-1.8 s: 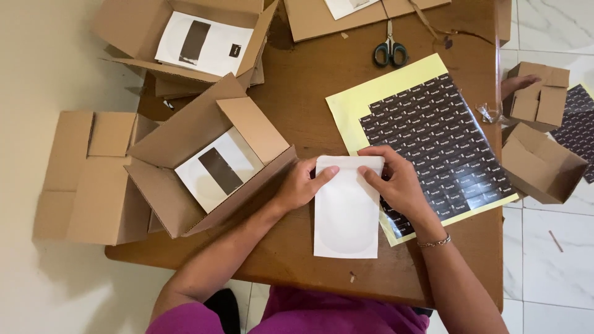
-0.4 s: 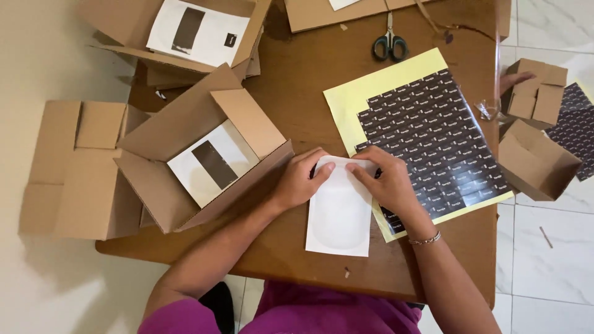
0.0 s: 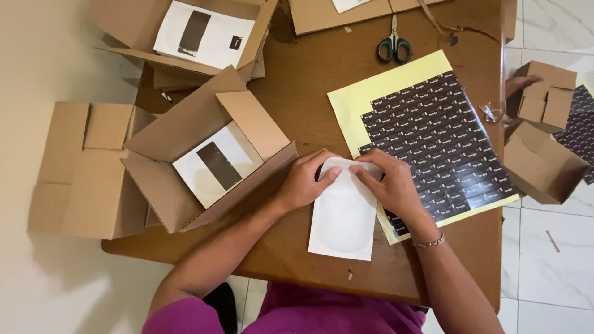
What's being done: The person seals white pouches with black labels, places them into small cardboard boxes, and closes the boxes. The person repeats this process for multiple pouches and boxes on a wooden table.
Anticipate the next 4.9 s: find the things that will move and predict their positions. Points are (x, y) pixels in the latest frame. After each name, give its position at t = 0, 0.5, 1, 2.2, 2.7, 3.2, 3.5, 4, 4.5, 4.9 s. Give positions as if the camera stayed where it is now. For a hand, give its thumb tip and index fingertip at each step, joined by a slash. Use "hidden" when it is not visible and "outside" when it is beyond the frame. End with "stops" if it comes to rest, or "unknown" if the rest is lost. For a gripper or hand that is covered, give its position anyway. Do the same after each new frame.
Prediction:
left hand: (340, 167)/(341, 161) (342, 169)/(348, 163) (337, 166)/(343, 162) (334, 163)/(342, 164) (340, 166)/(341, 165) (341, 167)/(344, 165) (340, 170)/(344, 166) (339, 171)/(342, 169) (336, 170)/(334, 170) (336, 170)/(332, 171)
right hand: (354, 168)/(353, 163) (353, 172)/(350, 164) (356, 169)/(354, 160) (369, 163)/(372, 162) (362, 168)/(362, 162) (357, 172)/(357, 166) (353, 176)/(353, 167) stops

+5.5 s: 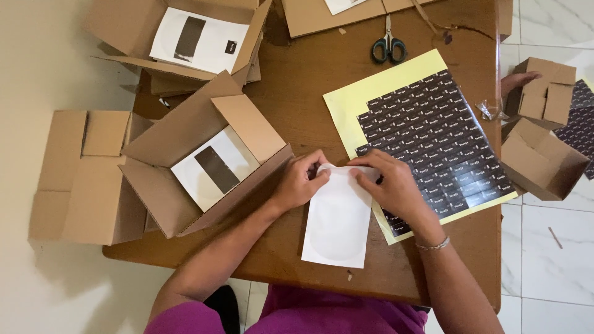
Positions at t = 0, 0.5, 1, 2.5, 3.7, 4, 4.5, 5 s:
white pouch with black label and ragged-edged window: (338, 215) (338, 209) (339, 205) (390, 117) (267, 178) (271, 178) stops
open cardboard box of pouches: (208, 159) (208, 159) (208, 159) (226, 158) (275, 188) stops
left hand: (330, 171)/(327, 170) (330, 167)/(334, 166) (323, 165)/(335, 158) (314, 180)/(283, 159) (340, 236)/(342, 214) (329, 244)/(334, 243) (269, 215)/(264, 182) (247, 216)/(260, 182)
right hand: (356, 175)/(349, 165) (364, 172)/(358, 160) (361, 177)/(361, 155) (375, 149)/(383, 141) (288, 184)/(262, 171) (290, 189)/(265, 169) (290, 212)/(268, 173) (288, 206)/(272, 181)

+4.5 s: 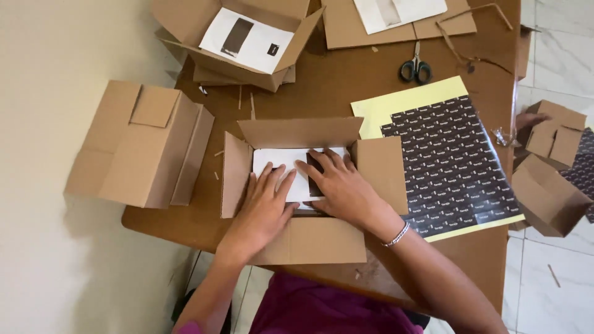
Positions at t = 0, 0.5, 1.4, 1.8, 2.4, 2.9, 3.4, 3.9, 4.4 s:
white pouch with black label and ragged-edged window: (302, 174) (301, 174) (312, 199) (301, 182) (314, 200) (305, 192) (300, 181) (297, 184) (299, 187)
left hand: (296, 203)/(295, 173) (273, 203)/(290, 173) (319, 263)/(330, 252) (332, 212)/(345, 206) (319, 206)/(311, 170) (324, 188)/(312, 158) (286, 162)/(279, 161) (311, 175)/(292, 151) (309, 193)/(292, 165)
right hand: (314, 205)/(300, 165) (314, 197)/(303, 172) (347, 168)/(332, 156) (344, 158)/(311, 161) (341, 181)/(324, 168) (353, 201)/(337, 163) (346, 188)/(340, 149) (344, 190)/(337, 160) (343, 187)/(341, 167)

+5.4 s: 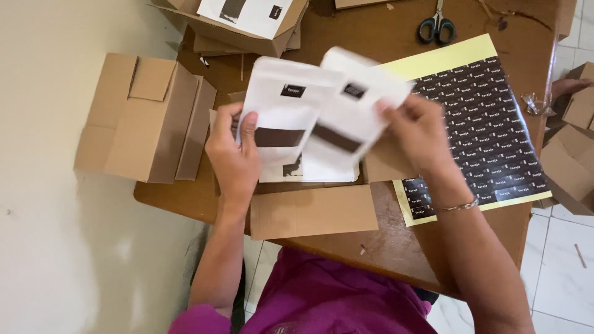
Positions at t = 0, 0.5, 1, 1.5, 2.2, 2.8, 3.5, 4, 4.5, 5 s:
white pouch with black label and ragged-edged window: (286, 113) (253, 123) stops
white pouch with black label and clear window: (353, 113) (519, 117) (485, 133) (433, 190) (405, 156) (420, 151) (402, 164) (398, 166) stops
open cardboard box of pouches: (304, 151) (304, 151) (259, 133) (254, 124) stops
left hand: (251, 113)/(248, 112) (341, 247)/(351, 182) (308, 191)/(307, 146) (424, 141)/(414, 131) (396, 119)/(390, 118) (420, 120)/(411, 108) (404, 121)/(388, 130) (397, 119)/(381, 132) stops
right hand: (378, 108)/(381, 110) (532, 89)/(526, 61) (463, 86)/(440, 81) (440, 103)/(396, 97) (422, 119)/(426, 135) (445, 110)/(444, 123) (412, 122)/(421, 138) stops

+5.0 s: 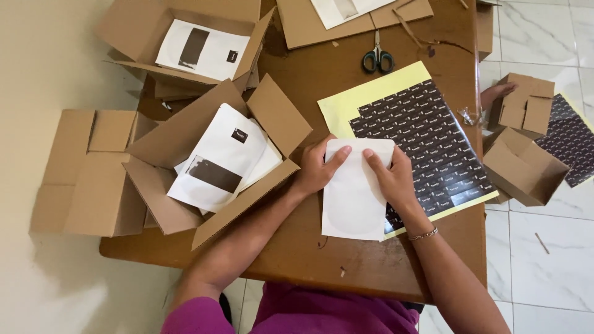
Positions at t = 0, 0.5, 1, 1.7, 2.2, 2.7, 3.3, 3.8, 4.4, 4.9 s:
white pouch with black label and clear window: (356, 189) (356, 190) (356, 193) (354, 191) (354, 181) (352, 178) (352, 180) (351, 184) stops
left hand: (350, 143)/(341, 155) (349, 152)/(342, 160) (355, 154)/(346, 162) (343, 151)/(344, 148) (343, 144)/(335, 151) (330, 138)/(329, 150) (336, 137)/(333, 155) (339, 140)/(331, 158) (342, 148)/(329, 167) (344, 146)/(336, 164)
right hand: (364, 147)/(373, 156) (357, 151)/(368, 160) (350, 151)/(363, 161) (362, 151)/(372, 158) (375, 147)/(378, 152) (379, 144)/(380, 153) (377, 144)/(370, 151) (363, 149)/(368, 168) (373, 150)/(375, 171) (362, 150)/(366, 163)

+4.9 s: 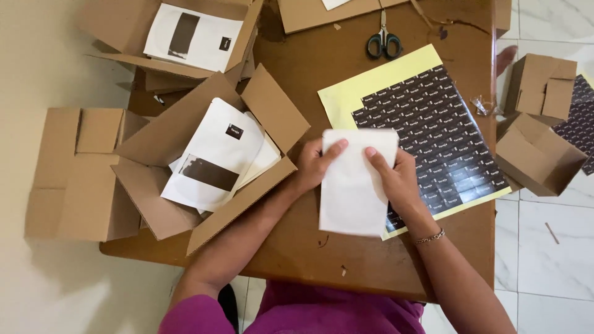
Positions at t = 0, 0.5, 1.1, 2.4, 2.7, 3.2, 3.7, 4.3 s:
white pouch with black label and clear window: (357, 182) (391, 127) (385, 124) (362, 96) (362, 88) (418, 122) (405, 127) (398, 112)
left hand: (345, 143)/(337, 161) (362, 171)/(343, 114) (360, 166)/(352, 120) (337, 157)/(315, 119) (331, 149)/(311, 114) (343, 148)/(349, 126) (331, 146)/(344, 124) (351, 163)/(364, 165)
right hand: (365, 147)/(368, 161) (407, 133)/(402, 126) (392, 138)/(431, 117) (372, 155)/(406, 124) (344, 171)/(397, 127) (455, 144)/(458, 122) (465, 124)/(467, 113) (397, 161)/(384, 146)

